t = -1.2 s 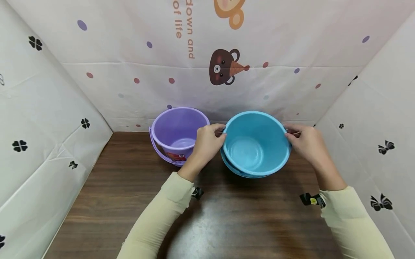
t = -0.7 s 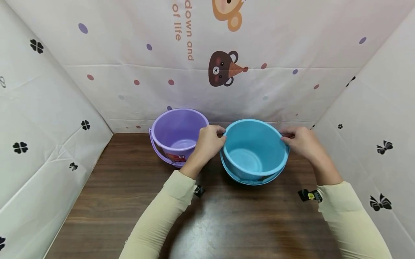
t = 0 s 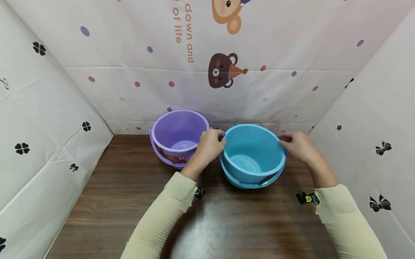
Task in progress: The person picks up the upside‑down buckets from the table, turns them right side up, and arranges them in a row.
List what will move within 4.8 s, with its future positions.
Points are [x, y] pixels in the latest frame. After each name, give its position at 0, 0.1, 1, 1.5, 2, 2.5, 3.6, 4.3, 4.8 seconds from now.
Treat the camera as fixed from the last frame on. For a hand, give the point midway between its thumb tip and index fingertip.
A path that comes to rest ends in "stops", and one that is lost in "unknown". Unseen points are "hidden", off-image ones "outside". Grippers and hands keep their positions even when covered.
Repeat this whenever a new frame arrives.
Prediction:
blue plastic bucket: [253, 156] [253, 156] [252, 156] [252, 155] [250, 148] [250, 144] [249, 140] stops
left hand: [228, 137] [229, 136] [226, 147] [227, 147] [226, 140] [226, 134] [226, 130] stops
right hand: [281, 139] [281, 139] [287, 150] [287, 151] [285, 144] [284, 138] [282, 134] stops

